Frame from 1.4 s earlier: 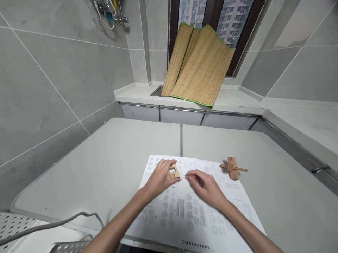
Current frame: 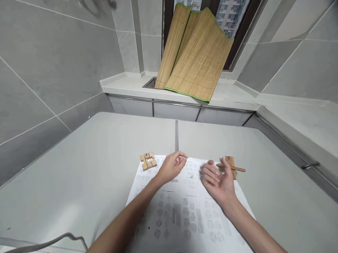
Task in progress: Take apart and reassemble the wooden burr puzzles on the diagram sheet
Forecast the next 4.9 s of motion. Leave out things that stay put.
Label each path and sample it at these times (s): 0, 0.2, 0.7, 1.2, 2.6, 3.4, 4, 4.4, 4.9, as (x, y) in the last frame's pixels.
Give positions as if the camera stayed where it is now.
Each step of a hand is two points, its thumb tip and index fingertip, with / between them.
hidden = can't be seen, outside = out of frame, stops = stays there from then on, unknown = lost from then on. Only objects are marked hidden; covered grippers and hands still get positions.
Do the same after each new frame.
brown notched wooden slat: (234, 168) (234, 168) (230, 165) (210, 169) (197, 164) (197, 160) (197, 160) (197, 161) (195, 163)
brown notched wooden slat: (231, 163) (231, 163) (227, 162) (210, 164) (190, 165) (193, 159) (193, 158) (193, 159) (195, 154)
brown wooden slat with closed slot: (233, 172) (233, 172) (227, 168) (208, 171) (197, 171) (197, 161) (196, 162) (196, 160) (198, 156)
left hand: (186, 159)/(187, 161) (186, 159)/(187, 161) (186, 160)/(187, 162) (192, 164)/(192, 159) (202, 186)/(199, 158) (196, 170)/(190, 161) (197, 168)/(191, 161) (198, 170)/(190, 165) (193, 163)/(190, 163)
right hand: (220, 158)/(216, 165) (227, 158)/(223, 171) (223, 161)/(226, 167) (197, 178)/(197, 182) (202, 166)/(207, 180) (200, 166)/(202, 176) (200, 165)/(200, 174) (200, 166)/(202, 176) (200, 164)/(202, 173)

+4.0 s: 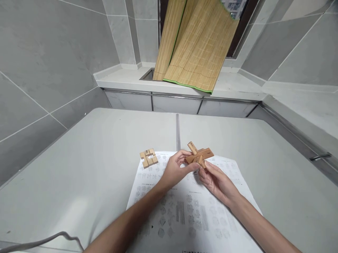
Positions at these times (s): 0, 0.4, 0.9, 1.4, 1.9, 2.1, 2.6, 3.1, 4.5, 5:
brown notched wooden slat: (200, 156) (200, 157) (198, 159) (200, 158) (174, 150) (163, 146) (164, 159) stops
brown notched wooden slat: (196, 154) (196, 154) (198, 150) (198, 149) (202, 150) (200, 153) (200, 154) (197, 158) (193, 165) (194, 164)
brown wooden slat with closed slot: (199, 157) (198, 156) (200, 152) (203, 151) (204, 154) (203, 157) (205, 160) (204, 164) (204, 170) (206, 169)
left hand: (201, 165)/(193, 157) (202, 167)/(193, 162) (196, 159)/(193, 159) (198, 159)/(194, 158) (177, 148)/(174, 148) (162, 141)/(161, 144) (171, 147)/(163, 155) (176, 143)/(173, 150) (189, 156)/(187, 164) (189, 157)/(189, 166)
right hand: (204, 162)/(204, 171) (203, 162)/(205, 172) (204, 160)/(206, 169) (206, 160)/(206, 167) (209, 158)/(207, 165) (207, 160)/(204, 168) (208, 161)/(204, 168) (207, 164)/(205, 174) (205, 170)/(201, 165) (207, 170)/(202, 164)

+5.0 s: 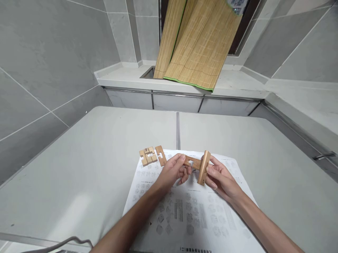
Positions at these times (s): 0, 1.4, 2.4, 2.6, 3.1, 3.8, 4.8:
brown notched wooden slat: (161, 155) (161, 155) (155, 157) (154, 158) (159, 159) (157, 160) (157, 157)
brown notched wooden slat: (192, 162) (193, 164) (159, 162) (159, 160) (164, 162) (164, 160) (164, 157)
brown wooden slat with closed slot: (204, 167) (212, 171) (181, 167) (171, 163) (178, 157) (171, 156) (171, 156)
pale notched wooden block: (148, 156) (148, 156) hidden hidden (152, 163) (151, 164) (146, 157)
left hand: (187, 155)/(188, 164) (186, 157)/(186, 165) (165, 165)/(162, 159) (165, 170)/(159, 151) (162, 171)/(158, 153) (163, 167)/(162, 152) (148, 132)/(146, 137)
right hand: (205, 168)/(201, 163) (213, 169)/(209, 163) (179, 165)/(183, 172) (166, 161)/(174, 166) (173, 153)/(180, 158) (197, 159)/(196, 163) (207, 159)/(209, 167)

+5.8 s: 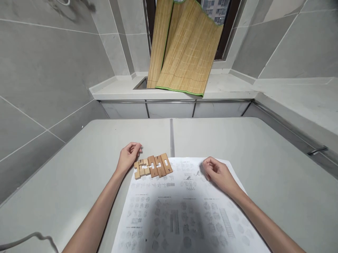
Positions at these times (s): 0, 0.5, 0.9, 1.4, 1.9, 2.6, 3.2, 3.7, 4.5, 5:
pale notched wooden block: (137, 170) (137, 170) (137, 170) (136, 170) (137, 170) (136, 173) (186, 178) (189, 177) (183, 181) (183, 180)
pale notched wooden block: (142, 168) (142, 168) (142, 168) (140, 169) (142, 168) (141, 171) (192, 176) (195, 177) stops
pale notched wooden block: (146, 167) (146, 167) (146, 167) (145, 167) (146, 167) (146, 169) (198, 177) (202, 177) (201, 172) (201, 169)
left hand: (142, 144)/(142, 149) (141, 144)/(141, 149) (137, 149)/(138, 152) (148, 174)/(140, 157) (150, 175)/(139, 156) (149, 177)/(142, 160) (202, 194)/(198, 168) (198, 192)/(193, 169) (193, 195)/(187, 170) (194, 195)/(186, 169)
right hand: (202, 164)/(206, 171) (203, 164)/(205, 171) (201, 166)/(204, 174) (201, 166)/(203, 175) (201, 166)/(203, 175) (201, 166)/(204, 174) (203, 162)/(205, 171) (202, 170)/(203, 171) (201, 184)/(200, 170) (197, 188)/(194, 169)

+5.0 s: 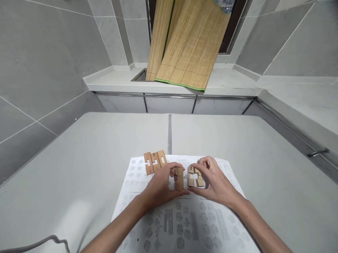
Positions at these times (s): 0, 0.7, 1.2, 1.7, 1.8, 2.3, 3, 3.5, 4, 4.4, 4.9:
pale notched wooden block: (179, 179) (180, 177) (180, 190) (181, 202) (181, 204) (181, 208) (199, 210) (192, 179) (186, 174) (184, 170) (187, 173)
pale notched wooden block: (191, 176) (199, 170) (190, 192) (184, 194) (184, 196) (189, 207) (187, 209) (186, 175) (180, 167) (178, 165) (181, 166)
left hand: (189, 195)/(182, 168) (193, 198)/(185, 165) (191, 218)/(190, 186) (189, 228)/(188, 197) (188, 233)/(189, 199) (189, 247)/(197, 210) (194, 225)/(210, 205) (189, 172)/(193, 182) (186, 169)/(183, 180) (183, 165)/(183, 173) (183, 166)/(184, 176)
right hand: (193, 188)/(191, 168) (195, 181)/(198, 158) (192, 199)/(181, 177) (192, 204)/(174, 190) (196, 203)/(173, 193) (195, 215)/(171, 193) (189, 219)/(176, 195) (187, 179)/(182, 165) (183, 182)/(179, 157) (200, 171)/(199, 169) (201, 169)/(196, 168)

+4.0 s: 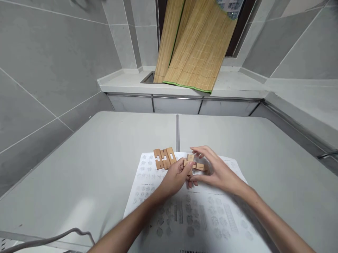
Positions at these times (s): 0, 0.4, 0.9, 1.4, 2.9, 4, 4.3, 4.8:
pale notched wooden block: (196, 166) (193, 162) (196, 166) (197, 168) (194, 177) (200, 171) stops
pale notched wooden block: (190, 160) (187, 158) (190, 160) (192, 161) (194, 172) (198, 168) stops
pale notched wooden block: hidden (209, 172) (210, 167) (207, 163) (202, 173) (205, 169) stops
left hand: (196, 161)/(192, 171) (193, 158)/(192, 166) (193, 159)/(192, 169) (193, 160)/(192, 173) (192, 160)/(201, 168) (211, 186)/(204, 160) (209, 181)/(202, 161) (210, 186)/(203, 160)
right hand: (192, 174)/(189, 151) (208, 165)/(206, 164) (209, 164)/(204, 163) (210, 161)/(205, 157) (200, 182)/(196, 179) (208, 168)/(206, 166) (212, 160)/(204, 161) (206, 167)/(201, 174)

